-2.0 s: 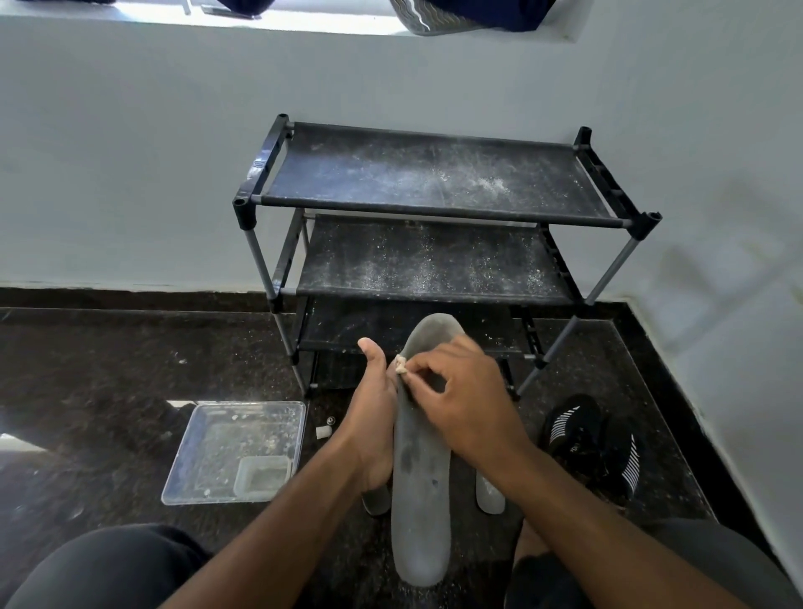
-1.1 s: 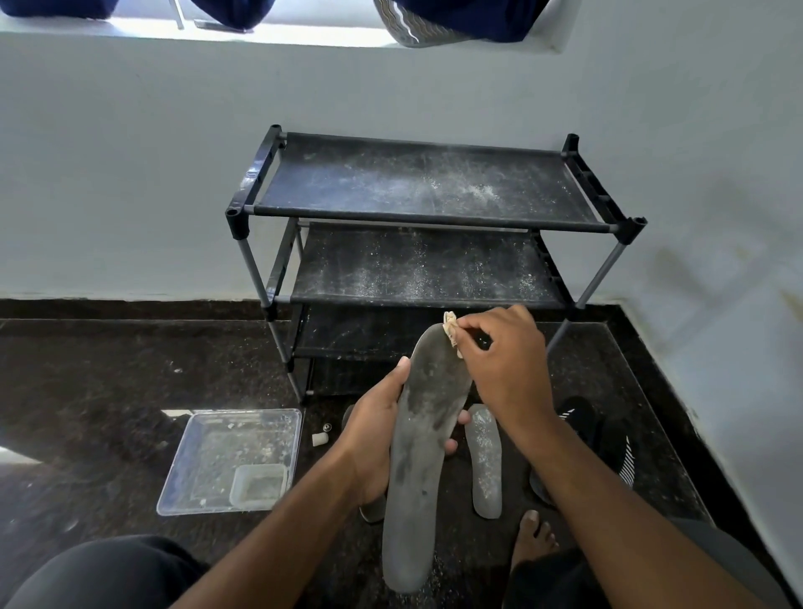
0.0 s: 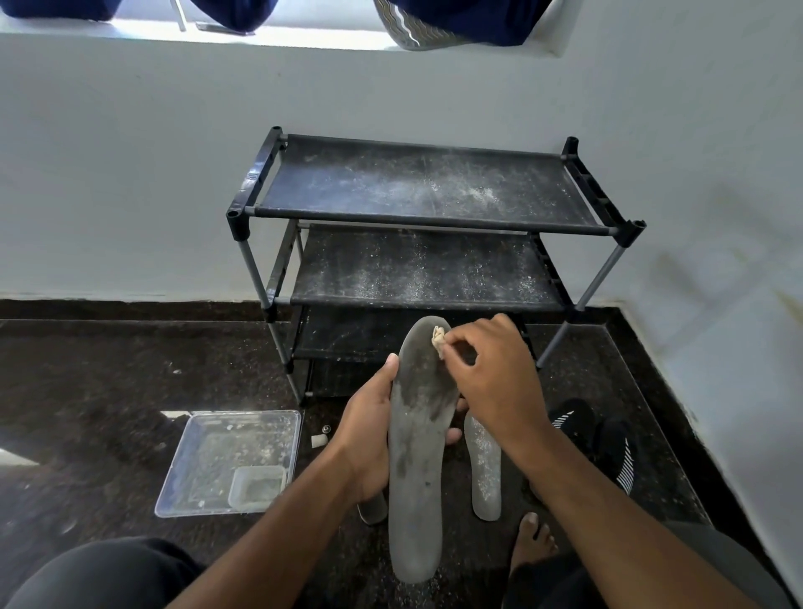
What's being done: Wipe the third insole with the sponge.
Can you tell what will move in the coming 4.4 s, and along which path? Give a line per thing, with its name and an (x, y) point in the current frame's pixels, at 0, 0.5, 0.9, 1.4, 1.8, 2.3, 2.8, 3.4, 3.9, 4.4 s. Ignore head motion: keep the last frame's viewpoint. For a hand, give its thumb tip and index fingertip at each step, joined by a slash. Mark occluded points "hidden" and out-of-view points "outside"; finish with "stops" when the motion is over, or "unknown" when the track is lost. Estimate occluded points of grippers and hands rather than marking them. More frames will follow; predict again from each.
gray shoe insole: (417, 447) (410, 444) (410, 437) (411, 440) (410, 440) (415, 436) (420, 402) (419, 401) stops
small beige sponge piece: (438, 338) (439, 337) (415, 370) (399, 386) (401, 397) (433, 380) (435, 351) (425, 348) (419, 362) (406, 371)
left hand: (399, 358)/(446, 374) (390, 352)/(443, 373) (374, 348)/(430, 369) (376, 353)/(432, 374) (374, 351)/(426, 372) (379, 351)/(432, 369) (388, 348)/(445, 366) (386, 350)/(438, 363) stops
right hand: (439, 341)/(440, 342) (446, 344)/(443, 341) (419, 368)/(412, 362) (402, 381)/(396, 381) (403, 393)/(399, 395) (433, 369)/(437, 382) (440, 346)/(432, 331) (429, 355)/(423, 353) (420, 363)/(415, 359) (407, 381)/(404, 369)

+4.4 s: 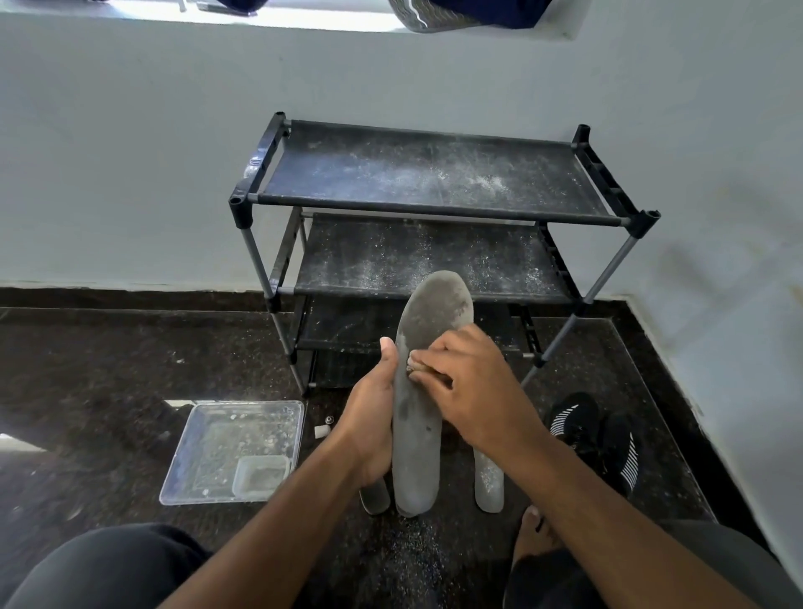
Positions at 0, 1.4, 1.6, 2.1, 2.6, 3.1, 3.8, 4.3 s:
gray shoe insole: (419, 396) (425, 410) (434, 408) (428, 409) (428, 408) (430, 389) (423, 391) (424, 385)
small beige sponge piece: (412, 363) (413, 354) (427, 339) (411, 370) (418, 360) (399, 388) (412, 356) (428, 342)
left hand: (387, 338)/(442, 353) (423, 359)/(466, 375) (429, 361)/(471, 377) (421, 360)/(460, 370) (426, 362)/(466, 371) (405, 353)/(447, 360) (408, 350)/(451, 362) (393, 338)/(443, 362)
right hand: (412, 372)/(409, 361) (417, 356)/(418, 366) (431, 339)/(430, 352) (408, 366)/(420, 389) (416, 353)/(429, 376) (396, 384)/(407, 398) (420, 353)/(420, 364) (434, 340)/(436, 354)

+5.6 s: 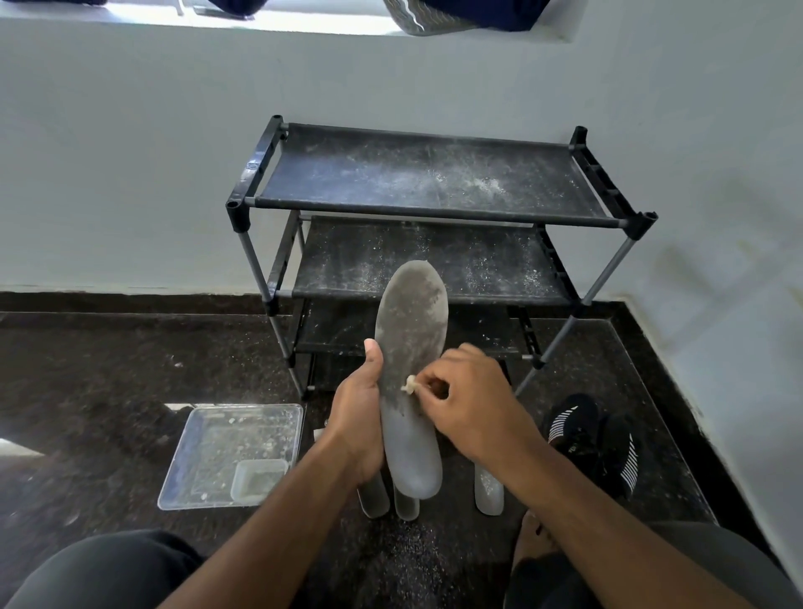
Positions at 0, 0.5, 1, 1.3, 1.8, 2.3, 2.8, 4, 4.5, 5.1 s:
gray shoe insole: (405, 378) (408, 384) (417, 386) (407, 403) (407, 407) (415, 420) stops
small beige sponge piece: (409, 384) (409, 374) (428, 352) (401, 404) (409, 403) (436, 354) (449, 344) (422, 358) (436, 347) (422, 351)
left hand: (370, 339)/(425, 361) (378, 343)/(428, 359) (385, 345)/(435, 361) (377, 338)/(437, 364) (380, 336)/(440, 366) (399, 342)/(453, 368) (397, 342)/(453, 366) (391, 341)/(451, 365) (388, 340)/(448, 368) (389, 344)/(447, 371)
right hand: (413, 379)/(420, 390) (410, 366)/(414, 375) (429, 349)/(435, 359) (404, 402)/(402, 400) (408, 404)/(408, 402) (439, 351)/(441, 362) (446, 336)/(450, 345) (424, 356)/(424, 363) (440, 348)/(436, 346) (428, 348)/(429, 360)

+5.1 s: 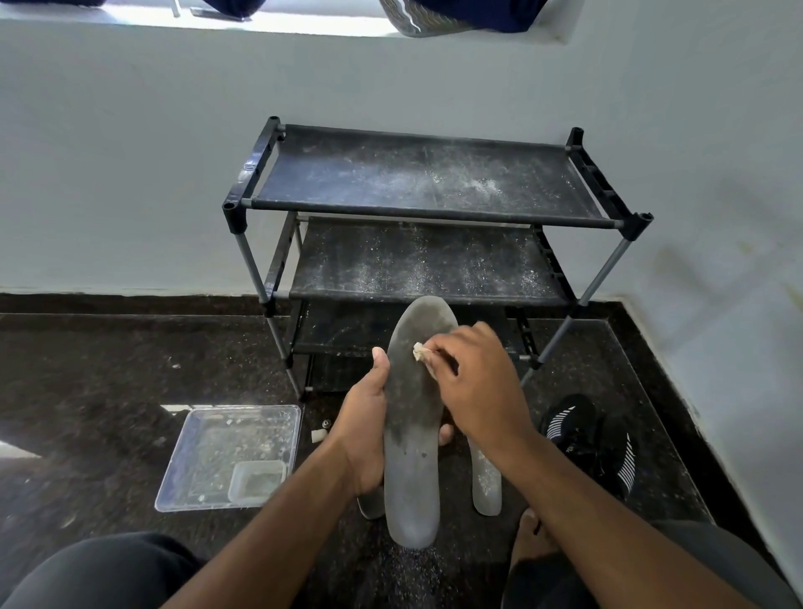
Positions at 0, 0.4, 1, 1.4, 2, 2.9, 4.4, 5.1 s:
gray shoe insole: (413, 422) (409, 408) (417, 386) (410, 367) (406, 358) (417, 349) (414, 340) (400, 338)
small beige sponge piece: (419, 352) (415, 359) (427, 352) (388, 390) (388, 375) (394, 378) (385, 394) (379, 408)
left hand: (386, 345)/(444, 372) (372, 343)/(432, 368) (392, 347)/(442, 369) (374, 341)/(431, 361) (365, 333)/(427, 352) (392, 358)/(433, 357) (385, 351)/(423, 351) (373, 348)/(418, 343)
right hand: (425, 348)/(426, 361) (417, 356)/(422, 367) (433, 356)/(430, 349) (399, 393)/(395, 396) (398, 374)/(398, 376) (405, 374)/(400, 376) (390, 392)/(380, 389) (388, 408)/(370, 391)

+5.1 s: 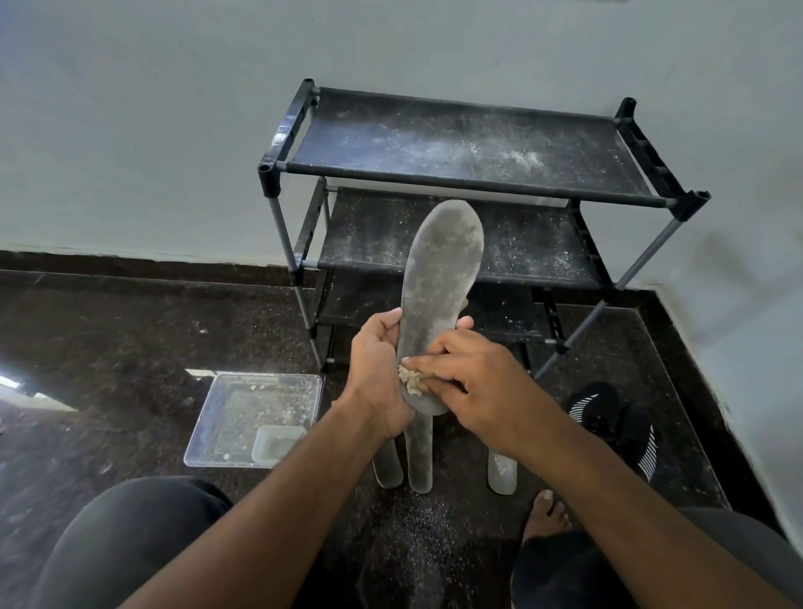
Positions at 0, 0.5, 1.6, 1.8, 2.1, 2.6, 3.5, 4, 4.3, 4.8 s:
gray shoe insole: (432, 310) (429, 308) (439, 315) (442, 305) (452, 314) (446, 311) (429, 311) (428, 307) (411, 290) (417, 291)
small beige sponge piece: (410, 378) (406, 375) (410, 366) (413, 353) (425, 335) (414, 362) (408, 400) (401, 383) (422, 367) (422, 373)
left hand: (404, 319)/(450, 317) (406, 315)/(454, 309) (416, 322)/(456, 321) (416, 316)/(453, 316) (426, 322)/(470, 327) (418, 318)/(460, 325) (402, 314)/(444, 319) (404, 310)/(446, 314) (387, 292)/(443, 296) (383, 296)/(447, 306)
right hand: (420, 378)/(401, 361) (409, 369)/(400, 371) (414, 364)/(407, 362) (421, 351)/(412, 350) (437, 331)/(431, 333) (420, 357)/(412, 359) (410, 395)/(403, 399) (407, 381)/(398, 380) (429, 364)/(423, 357) (418, 382)/(415, 346)

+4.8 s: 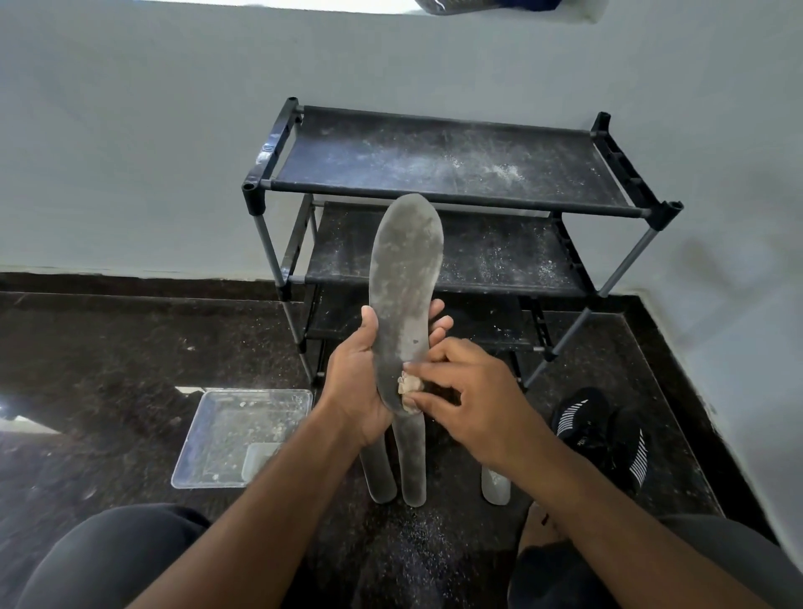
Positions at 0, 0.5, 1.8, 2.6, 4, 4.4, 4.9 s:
gray shoe insole: (403, 305) (411, 306) (420, 314) (394, 315) (389, 323) (386, 321) (402, 324)
small beige sponge piece: (409, 387) (416, 346) (418, 362) (405, 381) (407, 388) (410, 386) (404, 367)
left hand: (369, 310)/(434, 319) (382, 310)/(449, 325) (395, 317)/(441, 333) (357, 305)/(423, 317) (350, 290)/(421, 306) (350, 288)/(420, 304) (367, 297)/(437, 320)
right hand: (406, 396)/(401, 360) (420, 369)/(413, 350) (427, 365)/(422, 361) (416, 382)/(413, 385) (409, 393)/(406, 390) (411, 386)/(414, 390) (411, 369)/(410, 368)

